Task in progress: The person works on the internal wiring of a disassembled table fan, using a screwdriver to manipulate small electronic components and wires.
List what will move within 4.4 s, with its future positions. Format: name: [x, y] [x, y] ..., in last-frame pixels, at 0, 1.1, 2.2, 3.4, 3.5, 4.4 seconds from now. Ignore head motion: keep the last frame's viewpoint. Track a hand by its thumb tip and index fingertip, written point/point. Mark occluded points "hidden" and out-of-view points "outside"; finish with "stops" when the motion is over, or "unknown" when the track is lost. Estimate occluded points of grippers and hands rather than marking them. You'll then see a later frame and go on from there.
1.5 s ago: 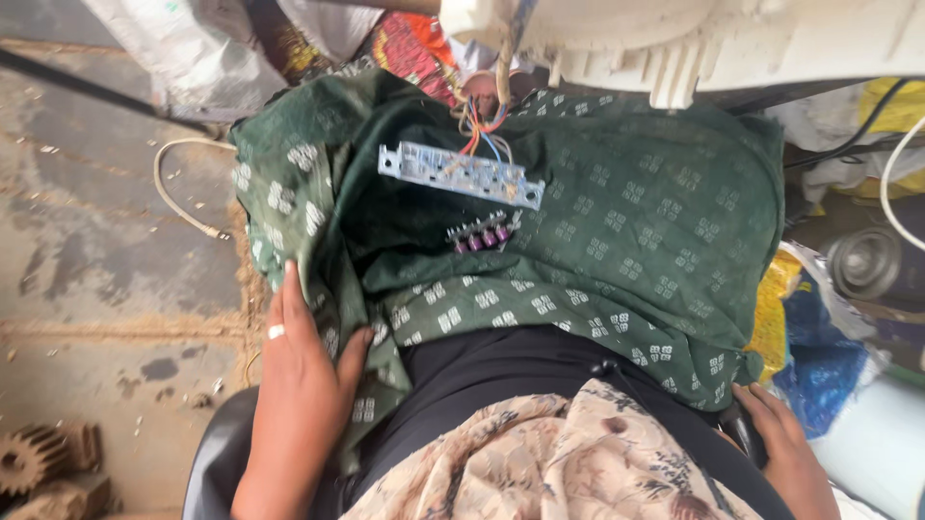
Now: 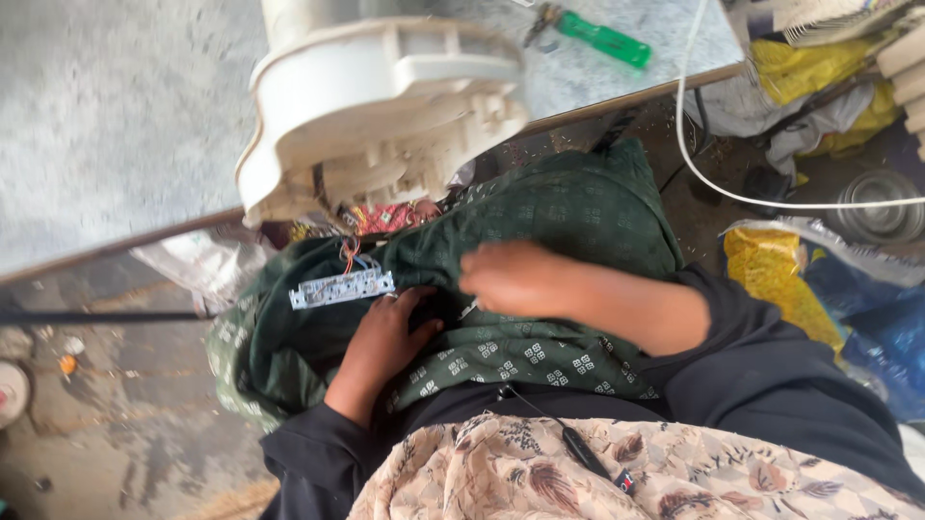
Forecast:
white table fan with purple blades: [369, 65] outside outside outside stops
small dark switch part: hidden outside hidden [468, 33] [457, 125] hidden
left hand: [437, 327]/[430, 288] [453, 339]/[468, 307] [456, 343]/[468, 309] [457, 343]/[461, 307] stops
right hand: [481, 303]/[481, 293] [277, 162]/[270, 69] [348, 34]/outside [475, 39]/[470, 21] [466, 129]/[441, 127] [412, 109]/[414, 22]

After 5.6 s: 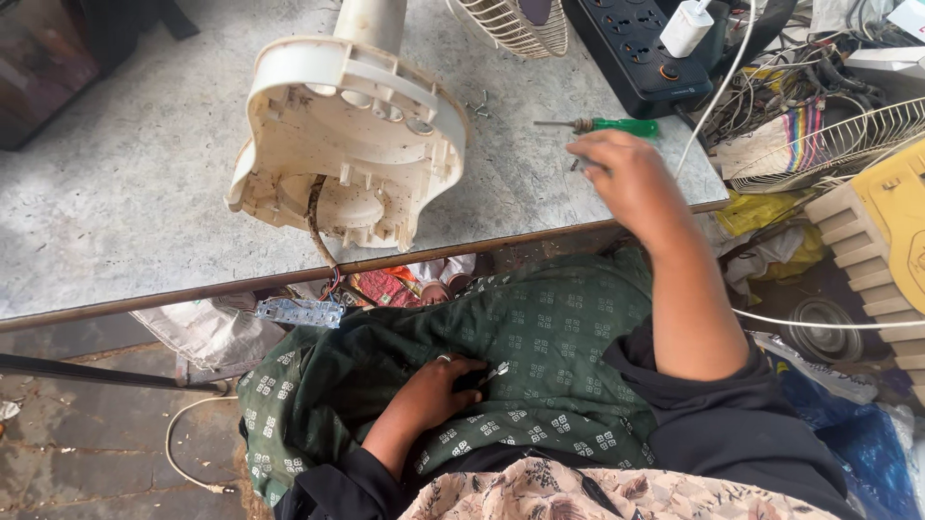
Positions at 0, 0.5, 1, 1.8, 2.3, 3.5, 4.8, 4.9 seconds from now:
green-handled screwdriver: [606, 126] [596, 102] [610, 107] stops
left hand: [478, 399]/[484, 364] [472, 400]/[482, 368] [467, 402]/[473, 385] [477, 400]/[473, 383] [473, 410]/[463, 386] [479, 364]/[464, 361] [463, 349]/[459, 351] [465, 350]/[461, 351]
right hand: [586, 172]/[571, 140] [606, 124]/[595, 105] [512, 332]/[502, 326] [505, 380]/[496, 375] [513, 370]/[506, 363] [486, 361]/[485, 358] [491, 342]/[485, 337] [489, 344]/[484, 339]

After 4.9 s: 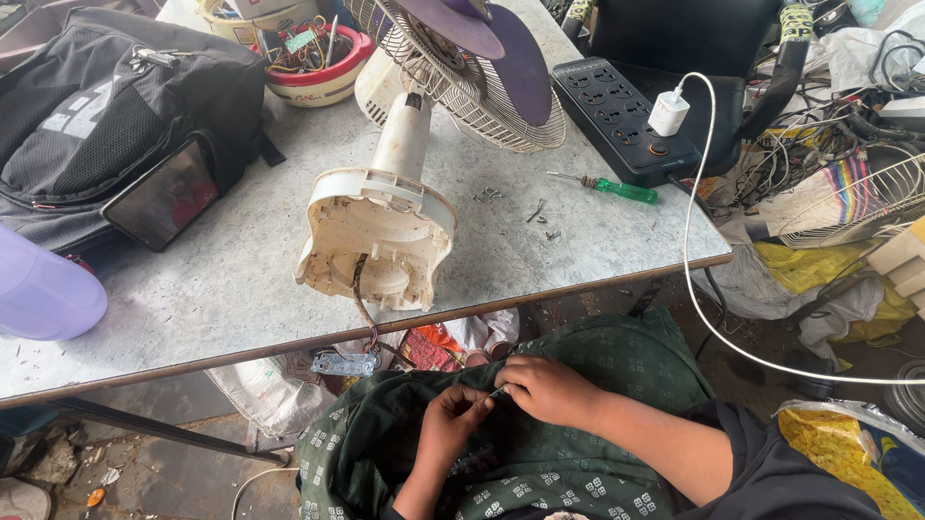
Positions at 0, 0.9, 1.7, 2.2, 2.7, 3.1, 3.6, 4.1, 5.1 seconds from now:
purple push-button switch assembly: hidden hidden hidden [476, 394] [477, 384] [478, 373] stops
flat notched metal strip: [497, 391] hidden [576, 222] stops
left hand: [491, 400]/[488, 402] [499, 432]/[486, 412] [491, 435]/[484, 430] [484, 406]/[477, 376] [488, 395]/[480, 372] [478, 384]/[475, 368] [472, 382]/[472, 373] stops
right hand: [508, 390]/[504, 386] [536, 320]/[532, 314] [512, 446]/[512, 439] [526, 443]/[519, 430] [494, 414]/[497, 392] [493, 402]/[498, 391] [496, 383]/[502, 384] stops

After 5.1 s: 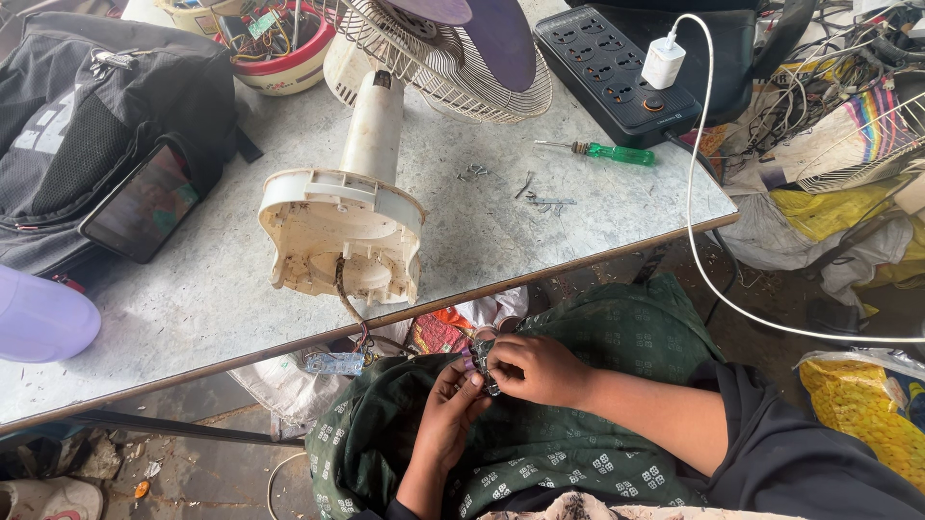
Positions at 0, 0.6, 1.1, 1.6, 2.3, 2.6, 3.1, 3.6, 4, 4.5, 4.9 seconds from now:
purple push-button switch assembly: [478, 361] [470, 357] [473, 356] [471, 358] [470, 354] [471, 352] [469, 352] [470, 353] [478, 354] [457, 372] [457, 368]
left hand: [472, 377]/[476, 363] [472, 377]/[470, 358] [478, 380]/[475, 362] [475, 379]/[472, 365] [476, 379]/[476, 366] [475, 378]/[478, 368] [474, 374]/[474, 386] [471, 374]/[480, 382] [471, 371]/[473, 364] [471, 371]/[463, 355] [461, 370]/[451, 351]
right hand: [492, 375]/[498, 368] [487, 369]/[484, 344] [487, 374]/[478, 348] [489, 386]/[474, 350] [490, 377]/[474, 346] [490, 376]/[475, 345] [486, 377]/[475, 348] [485, 384]/[475, 360] [482, 390]/[473, 355] [486, 391]/[480, 359] [487, 375]/[480, 361]

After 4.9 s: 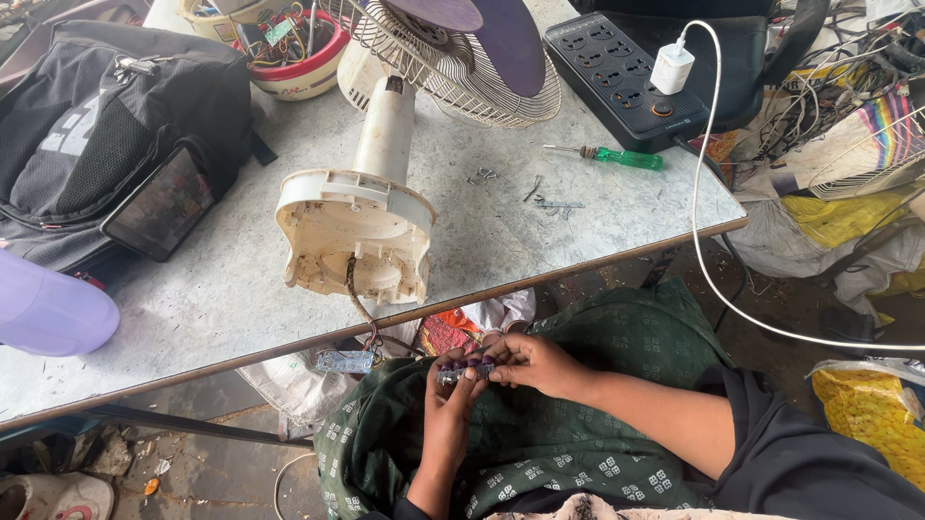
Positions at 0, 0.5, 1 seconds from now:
left hand: [469, 371]/[460, 352] [452, 366]/[468, 360] [444, 369]/[489, 354]
right hand: [495, 376]/[488, 362] [490, 390]/[483, 364] [488, 413]/[481, 404]

